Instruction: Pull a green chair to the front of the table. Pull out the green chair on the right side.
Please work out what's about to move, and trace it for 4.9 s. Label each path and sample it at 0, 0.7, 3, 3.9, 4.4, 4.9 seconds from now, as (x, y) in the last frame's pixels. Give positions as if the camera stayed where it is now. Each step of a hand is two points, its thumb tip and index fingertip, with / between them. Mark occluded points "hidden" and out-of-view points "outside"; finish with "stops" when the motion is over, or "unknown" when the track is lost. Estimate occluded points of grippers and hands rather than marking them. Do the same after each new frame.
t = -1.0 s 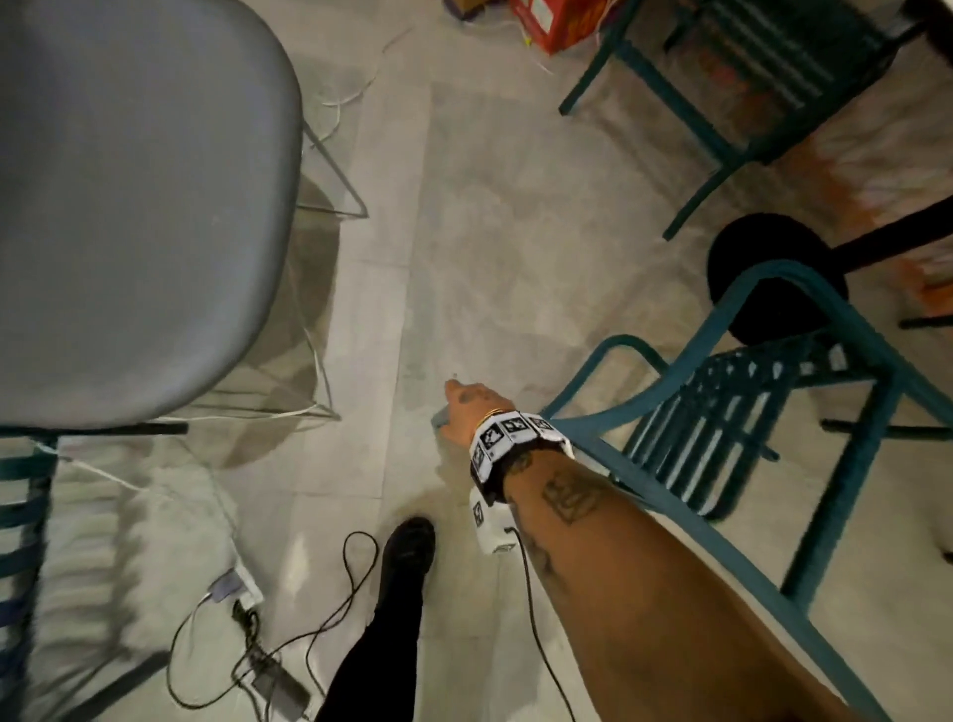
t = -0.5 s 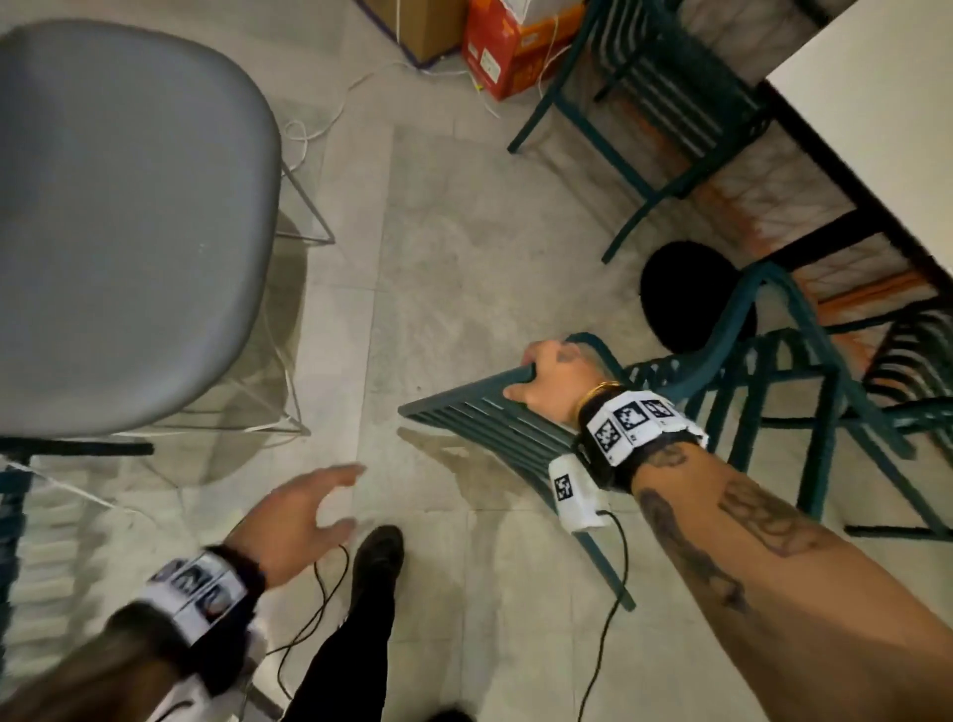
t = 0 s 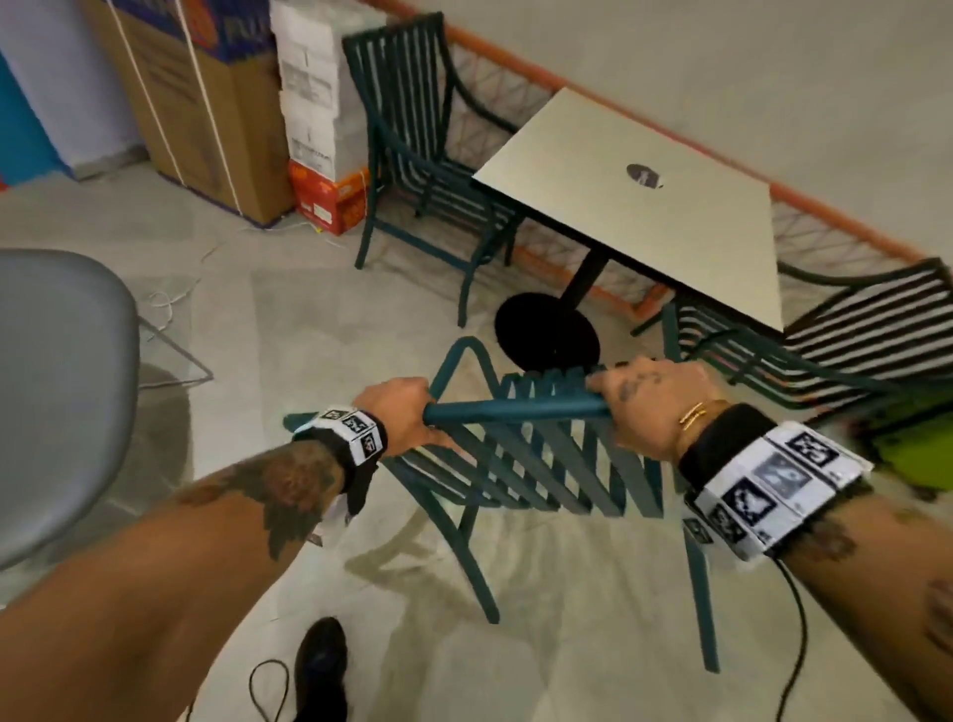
green slatted metal armchair: (543, 439) (574, 486) (495, 401) stops
left hand: (457, 443)/(427, 419) (547, 534)/(540, 503) unknown
right hand: (609, 416)/(592, 395) (705, 599)/(700, 591) unknown

